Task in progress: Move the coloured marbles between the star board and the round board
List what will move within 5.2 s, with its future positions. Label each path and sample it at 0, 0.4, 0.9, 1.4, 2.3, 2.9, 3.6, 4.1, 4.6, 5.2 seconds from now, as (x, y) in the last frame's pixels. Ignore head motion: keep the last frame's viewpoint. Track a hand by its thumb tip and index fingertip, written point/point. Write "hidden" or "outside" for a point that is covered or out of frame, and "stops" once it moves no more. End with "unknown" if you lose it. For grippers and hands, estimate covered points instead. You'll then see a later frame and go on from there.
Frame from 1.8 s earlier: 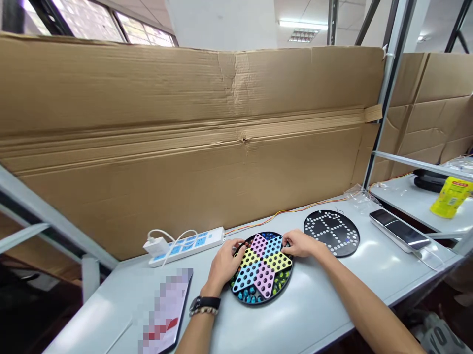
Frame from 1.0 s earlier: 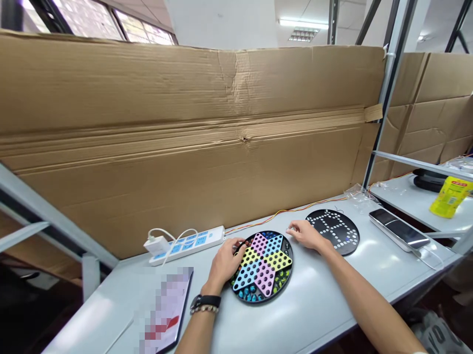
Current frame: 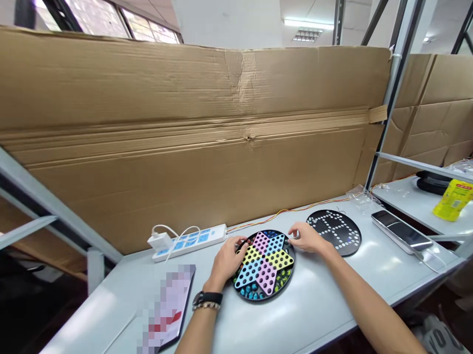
dark blue marble: hidden hidden hidden hidden hidden hidden hidden (313, 216) (352, 243) (352, 243)
right hand: (291, 239)/(289, 236) (286, 245)/(284, 243) (311, 224)/(308, 222) unknown

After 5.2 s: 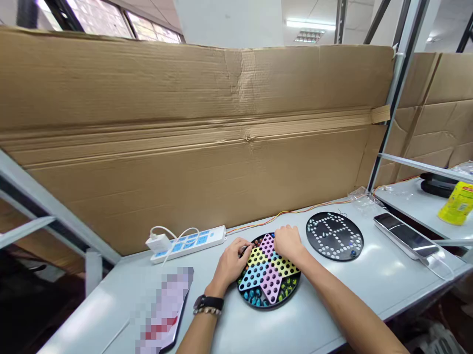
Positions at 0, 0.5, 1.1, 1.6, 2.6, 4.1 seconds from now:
right hand: (277, 239)/(276, 239) (279, 237)/(278, 238) (277, 239)/(276, 242) (280, 242)/(276, 244) (316, 223)/(313, 224) (280, 241)/(275, 240)

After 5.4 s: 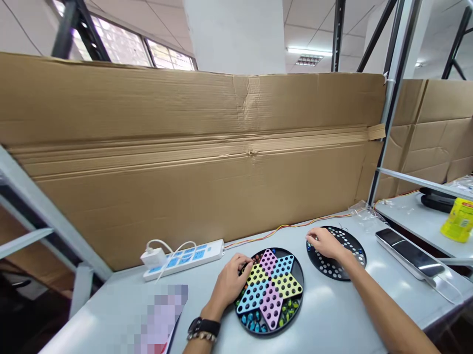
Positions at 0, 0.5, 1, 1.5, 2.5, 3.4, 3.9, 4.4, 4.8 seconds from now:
yellow-green marble: hidden hidden hidden hidden hidden hidden (318, 261) (333, 249) (333, 249)

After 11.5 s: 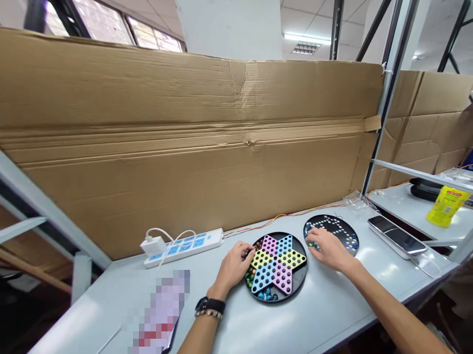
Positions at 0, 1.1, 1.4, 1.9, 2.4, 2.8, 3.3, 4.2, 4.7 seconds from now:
left hand: (254, 249)/(255, 254) (254, 251)/(255, 255) (254, 251)/(255, 255) (254, 251)/(256, 255) (254, 250)/(256, 255) (254, 251)/(256, 255) (253, 251)/(256, 255) (252, 249)/(255, 253) (260, 247)/(262, 246)
right hand: (310, 247)/(305, 248) (283, 305)/(275, 308) (280, 300)/(275, 305) (284, 277)/(277, 279) unknown

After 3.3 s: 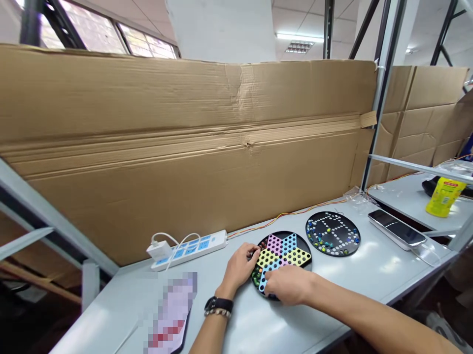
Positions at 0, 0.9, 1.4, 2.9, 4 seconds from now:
left hand: (257, 250)/(260, 253) (256, 248)/(259, 252) (264, 246)/(265, 245) (270, 248)/(268, 240) unknown
right hand: (278, 293)/(272, 299) (325, 234)/(323, 235) (326, 232)/(324, 232) (324, 232)/(325, 236) (324, 231)/(325, 236)

